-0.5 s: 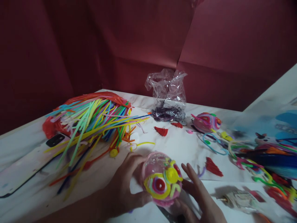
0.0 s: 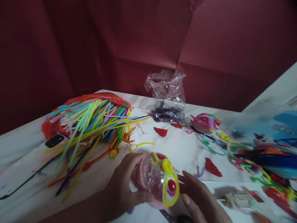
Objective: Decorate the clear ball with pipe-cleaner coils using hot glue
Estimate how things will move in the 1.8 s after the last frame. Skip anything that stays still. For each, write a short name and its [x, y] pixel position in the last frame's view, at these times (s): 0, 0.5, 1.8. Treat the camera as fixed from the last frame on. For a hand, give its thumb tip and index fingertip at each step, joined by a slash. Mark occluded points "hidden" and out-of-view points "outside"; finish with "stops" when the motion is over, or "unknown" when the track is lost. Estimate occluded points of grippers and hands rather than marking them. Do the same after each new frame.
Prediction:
left hand: [154, 198]/[147, 156] [157, 205]/[147, 157] [157, 202]/[156, 166]

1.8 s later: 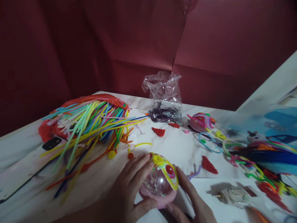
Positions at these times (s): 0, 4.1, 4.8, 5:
long purple pipe cleaner: [194, 174] [154, 171] [156, 162] [157, 162]
left hand: [155, 199]/[154, 165] [155, 171]/[156, 177] [153, 159]/[154, 165] [153, 160]/[159, 163]
right hand: [172, 198]/[177, 168] [188, 196]/[186, 204] [179, 187]/[180, 200] [180, 186]/[182, 200]

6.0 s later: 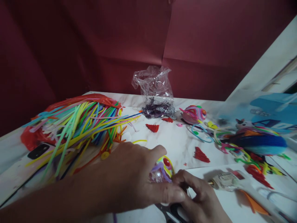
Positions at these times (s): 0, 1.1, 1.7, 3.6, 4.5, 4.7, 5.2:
long purple pipe cleaner: [155, 167] [156, 166] [159, 167] [161, 171] [149, 162] stops
left hand: [176, 186]/[160, 172] [158, 168]/[158, 170] [152, 162]/[151, 169] [157, 165]/[156, 170] [152, 165]/[154, 165] stops
right hand: [173, 183]/[174, 195] [173, 184]/[175, 193] [175, 184]/[176, 190] [174, 187]/[174, 195] [166, 179]/[178, 197] [166, 179]/[177, 189] [167, 182]/[171, 153]

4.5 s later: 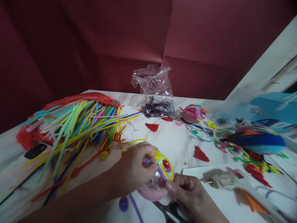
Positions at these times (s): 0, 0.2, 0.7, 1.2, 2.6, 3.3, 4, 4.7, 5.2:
clear pink ball with yellow and red eyes: [155, 176] [155, 176] [155, 176] [153, 177] [152, 175] [152, 174] stops
long purple pipe cleaner: [148, 162] [148, 162] [147, 162] [147, 158] [144, 158] [145, 157] [153, 161] [152, 160] [155, 164]
left hand: [151, 164]/[154, 164] [152, 164]/[154, 164] [153, 165]/[155, 166] [151, 164]/[157, 157] [149, 182]/[160, 166] [151, 181]/[159, 165] [149, 178]/[157, 167] [150, 177]/[161, 163] [151, 179]/[158, 165]
right hand: [166, 179]/[178, 196] [166, 179]/[177, 189] [167, 182]/[171, 153] [167, 184]/[160, 161] [169, 176]/[159, 163] [175, 172]/[171, 174] [168, 172]/[169, 176] [164, 167]/[167, 175] [165, 167]/[168, 174]

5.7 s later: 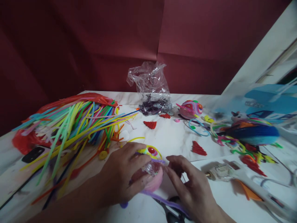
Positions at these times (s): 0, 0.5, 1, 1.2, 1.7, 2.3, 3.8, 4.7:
long purple pipe cleaner: [153, 160] [150, 159] [148, 158] [148, 158] [147, 158] [147, 158] [159, 210] outside
left hand: [147, 173]/[154, 161] [147, 174]/[158, 160] [147, 176]/[157, 165] [148, 179]/[159, 163] [150, 180]/[159, 165] [148, 177]/[158, 162] [149, 194]/[149, 211] outside
right hand: [168, 168]/[165, 163] [166, 167]/[161, 172] [162, 166]/[164, 176] [162, 165]/[165, 174] [160, 163]/[168, 174] [168, 168]/[162, 168] [152, 203]/[164, 202] [184, 189]/[181, 197]

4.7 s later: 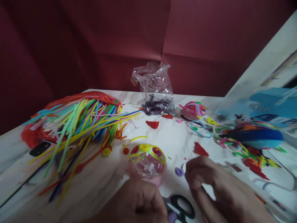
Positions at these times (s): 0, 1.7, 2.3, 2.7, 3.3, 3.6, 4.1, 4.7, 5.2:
clear pink ball with yellow and red eyes: [147, 165] [147, 165] [147, 165] [147, 165] [152, 171] stops
long purple pipe cleaner: [171, 217] [164, 203] [134, 188] [136, 190] [135, 194] [137, 191] [140, 193] [159, 165] [159, 168]
left hand: [171, 219]/[158, 221] [153, 204]/[151, 214] [156, 155]/[153, 160] [158, 155]/[153, 160] [156, 157]/[153, 161] [156, 157]/[155, 159] [151, 160]/[153, 162] [153, 161]/[154, 165] [153, 161]/[152, 166]
right hand: [189, 184]/[186, 192] [168, 208]/[170, 219] [174, 159]/[174, 166] [166, 161]/[167, 169] [161, 163]/[158, 153] [161, 162]/[158, 154] [166, 163]/[165, 156] [167, 169]/[165, 172] [167, 172]/[167, 184]

